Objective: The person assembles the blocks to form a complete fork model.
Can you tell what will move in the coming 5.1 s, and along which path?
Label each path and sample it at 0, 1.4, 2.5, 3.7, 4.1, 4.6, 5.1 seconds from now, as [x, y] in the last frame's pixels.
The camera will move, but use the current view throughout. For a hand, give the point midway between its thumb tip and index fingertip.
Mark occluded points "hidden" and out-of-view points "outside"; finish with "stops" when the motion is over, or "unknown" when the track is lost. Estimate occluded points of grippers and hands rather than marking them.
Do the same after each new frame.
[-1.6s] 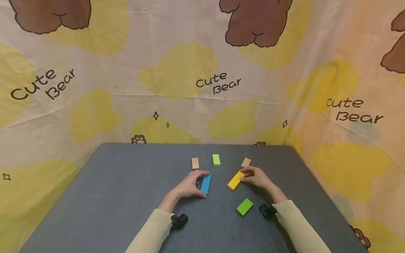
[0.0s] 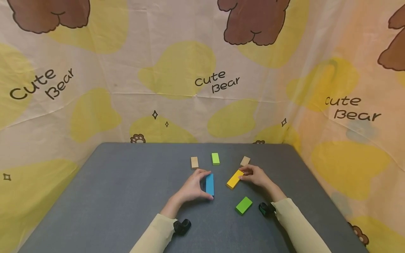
long blue block: [209, 185] [215, 188] [219, 195] [219, 197] stops
left hand: [210, 185] [216, 189] [220, 195] [221, 197] stops

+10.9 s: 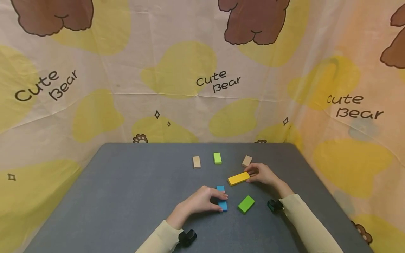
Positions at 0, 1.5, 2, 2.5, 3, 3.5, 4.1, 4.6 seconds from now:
long yellow block: [239, 179] [242, 176] [241, 175] [236, 174] [232, 175] [228, 176] [224, 177] [222, 179]
right hand: [244, 177] [247, 175] [246, 174] [241, 173] [237, 174] [233, 175] [230, 176] [227, 178]

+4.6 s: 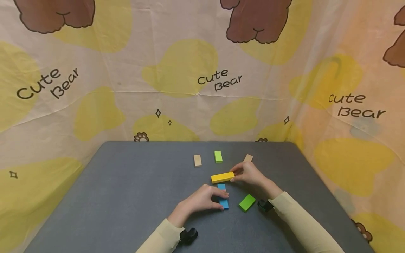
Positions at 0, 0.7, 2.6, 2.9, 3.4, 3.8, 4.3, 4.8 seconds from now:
right hand: [228, 177] [227, 179] [227, 182] [227, 181] [237, 183] [243, 190] [247, 198] [246, 201]

